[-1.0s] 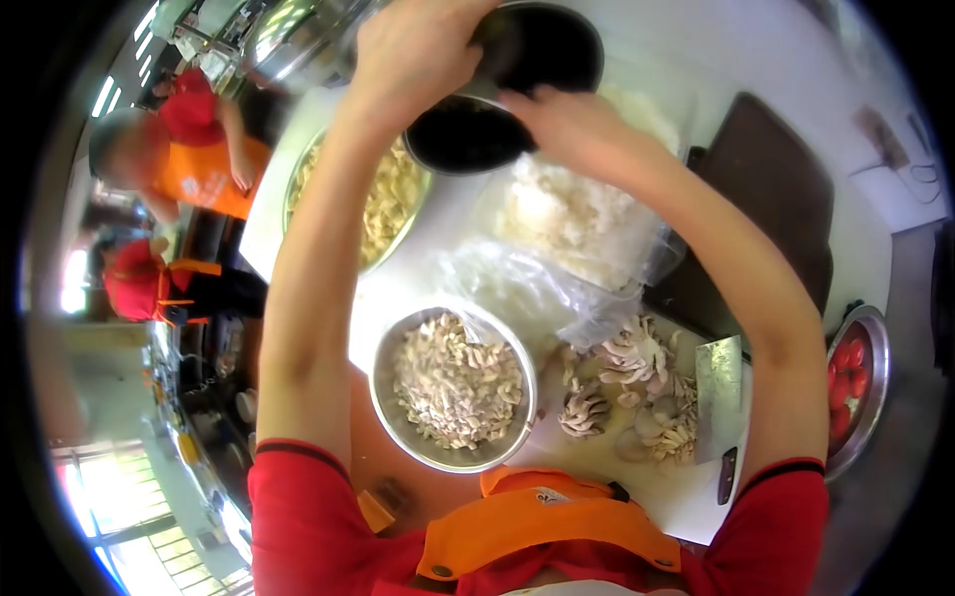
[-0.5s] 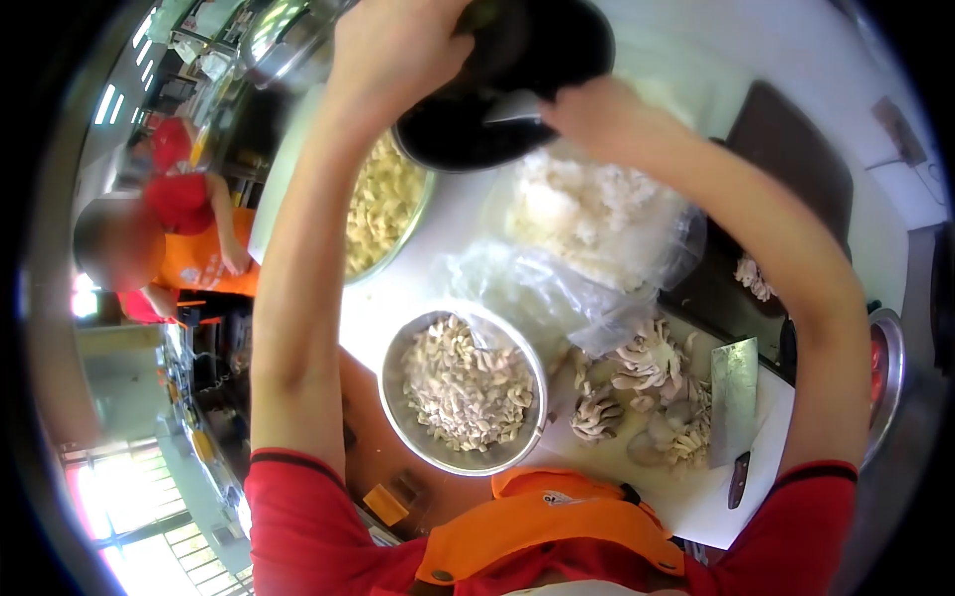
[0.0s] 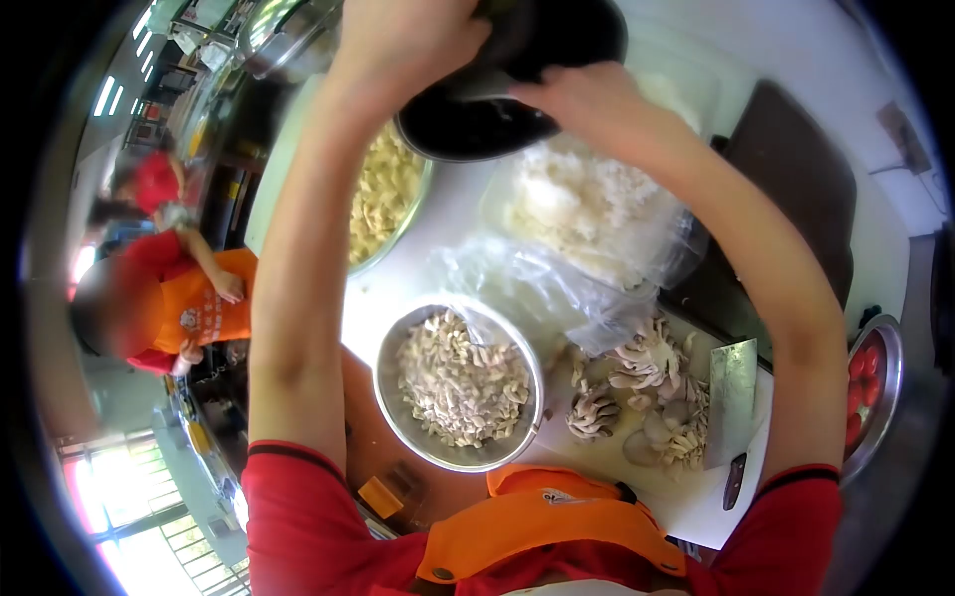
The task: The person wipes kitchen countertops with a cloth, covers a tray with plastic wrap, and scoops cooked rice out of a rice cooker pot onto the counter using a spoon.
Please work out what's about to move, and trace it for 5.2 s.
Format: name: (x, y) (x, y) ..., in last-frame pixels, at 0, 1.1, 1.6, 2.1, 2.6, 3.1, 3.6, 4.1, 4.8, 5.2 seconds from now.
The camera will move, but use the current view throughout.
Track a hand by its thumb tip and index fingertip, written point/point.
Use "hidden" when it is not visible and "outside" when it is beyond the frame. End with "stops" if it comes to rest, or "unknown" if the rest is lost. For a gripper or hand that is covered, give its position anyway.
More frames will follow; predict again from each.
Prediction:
black rice cooker pot: (510, 72) (501, 65) (484, 69) (493, 68) (477, 66) (489, 70) (352, 114) (315, 190) (431, 116) (515, 61)
white plastic rice spoon: (489, 91) (525, 109) (538, 128) (531, 106) (556, 150) (576, 183) (852, 321) (485, 152) (484, 139) (434, 370)
left hand: (475, 10)/outside outside outside outside outside outside (237, 122)/(226, 92) (237, 139)/(216, 97) (334, 7)/outside outside
right hand: (545, 111)/(532, 101) (574, 135)/(566, 123) (603, 138)/(586, 121) (599, 139)/(585, 118) (637, 182)/(605, 145) (662, 219)/(625, 178) (821, 331)/(814, 311) (604, 213)/(601, 175) (559, 138)/(552, 133) (741, 207)/(727, 184)

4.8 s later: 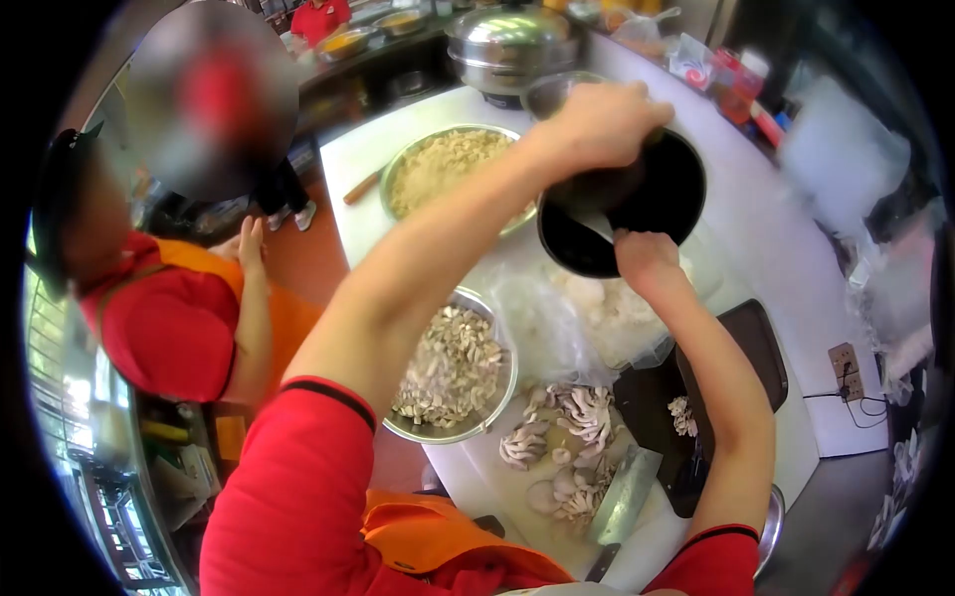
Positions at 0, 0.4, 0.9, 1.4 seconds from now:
black rice cooker pot: (622, 200) (639, 202) (622, 261) (497, 307)
white plastic rice spoon: (595, 225) (486, 321) (338, 445) (252, 515)
left hand: (633, 133)/(656, 123) (678, 148)/(676, 146) (614, 145)/(620, 135) (505, 215)/(517, 184)
right hand: (632, 251)/(627, 247) (698, 345)/(696, 332) (410, 500)/(406, 493) (288, 526)/(290, 525)

